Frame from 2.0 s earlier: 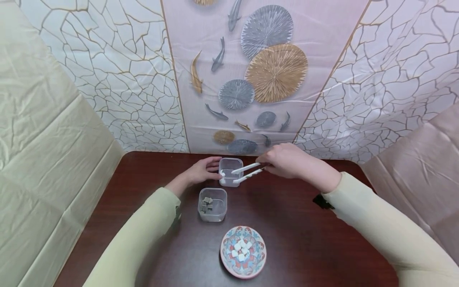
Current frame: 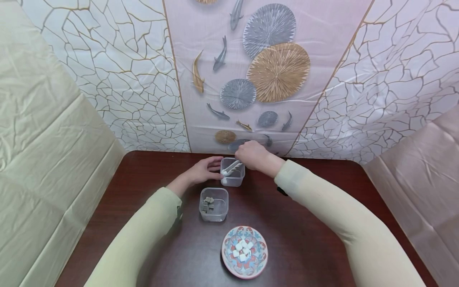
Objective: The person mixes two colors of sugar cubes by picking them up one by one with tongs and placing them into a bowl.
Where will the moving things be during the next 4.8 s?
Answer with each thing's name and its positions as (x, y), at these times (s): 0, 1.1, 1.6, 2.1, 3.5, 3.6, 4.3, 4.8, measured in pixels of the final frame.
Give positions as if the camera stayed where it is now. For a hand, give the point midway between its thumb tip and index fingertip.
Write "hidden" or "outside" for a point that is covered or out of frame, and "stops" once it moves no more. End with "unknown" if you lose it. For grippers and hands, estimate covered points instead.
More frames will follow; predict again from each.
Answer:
white-tipped tongs: (236, 165) (257, 171) (265, 194) (263, 231) (257, 192) (258, 190) (257, 185) (256, 176)
white sugar cube: (224, 173) (237, 177) (243, 202) (241, 245) stops
right hand: (248, 159) (273, 168) (282, 189) (279, 225) (274, 189) (274, 187) (273, 182) (273, 172)

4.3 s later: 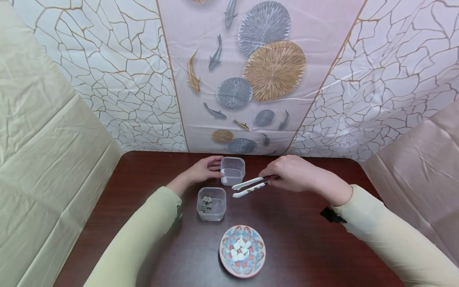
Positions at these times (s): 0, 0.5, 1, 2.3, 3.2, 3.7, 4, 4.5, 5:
white-tipped tongs: (254, 184) (253, 175) (252, 163) (237, 167) (235, 167) (236, 167) (235, 167) (235, 167) (239, 166)
right hand: (270, 181) (270, 171) (267, 160) (251, 162) (247, 164) (248, 163) (246, 163) (246, 164) (252, 163)

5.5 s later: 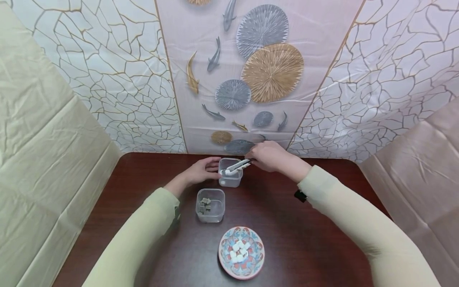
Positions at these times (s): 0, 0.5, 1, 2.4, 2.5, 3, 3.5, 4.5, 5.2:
white-tipped tongs: (242, 165) (252, 172) (257, 204) (255, 187) (253, 179) (248, 162) (240, 168) (234, 170) (235, 170)
white sugar cube: (227, 172) (233, 180) (236, 216) hidden hidden hidden hidden hidden hidden
right hand: (255, 162) (267, 168) (272, 196) (270, 183) (268, 176) (261, 159) (251, 163) (244, 167) (244, 168)

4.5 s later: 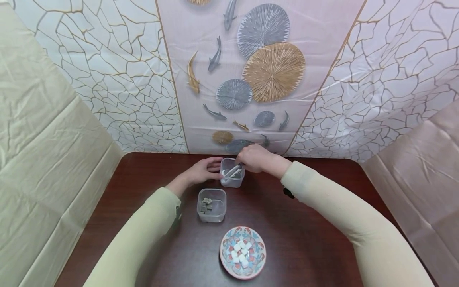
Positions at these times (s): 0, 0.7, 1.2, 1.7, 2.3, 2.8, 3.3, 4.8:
white-tipped tongs: (235, 170) (236, 170) (241, 167) (251, 166) (260, 189) (265, 215) (265, 219) (254, 198)
white sugar cube: (224, 181) (223, 180) (227, 175) (233, 175) (239, 199) (243, 228) (244, 238) (244, 238)
right hand: (245, 167) (245, 167) (252, 163) (264, 162) (275, 183) (280, 207) (280, 211) (267, 194)

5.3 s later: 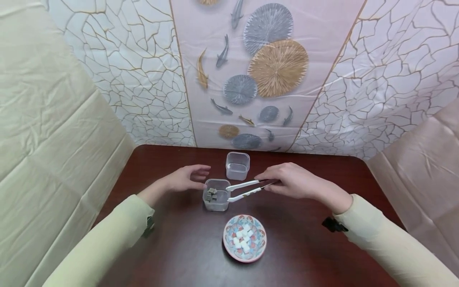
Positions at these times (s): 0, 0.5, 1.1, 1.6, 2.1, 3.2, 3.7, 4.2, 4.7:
white-tipped tongs: (251, 187) (247, 186) (240, 183) (235, 184) (229, 185) (223, 185) stops
left hand: (214, 176) (213, 187) (213, 190) stops
right hand: (264, 183) (260, 181) (254, 179) (247, 181) (242, 183) (236, 182) stops

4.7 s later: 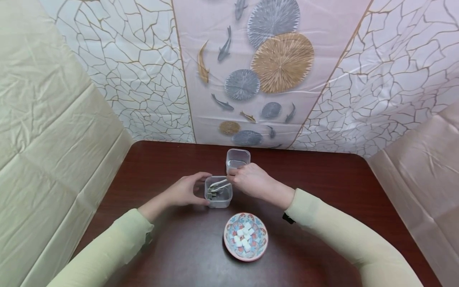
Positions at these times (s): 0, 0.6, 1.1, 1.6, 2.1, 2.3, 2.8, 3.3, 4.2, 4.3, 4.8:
white-tipped tongs: (224, 184) (225, 184) (229, 183) (241, 184) (259, 216) (260, 223) (257, 224) (253, 215) (230, 186) (228, 188) (226, 186)
brown sugar cube: hidden (210, 189) (213, 188) (220, 189) (239, 224) (240, 232) (235, 233) stops
right hand: (238, 179) (238, 179) (242, 180) (256, 182) (275, 211) (277, 218) (274, 220) (268, 210) (244, 184) (243, 185) (238, 184)

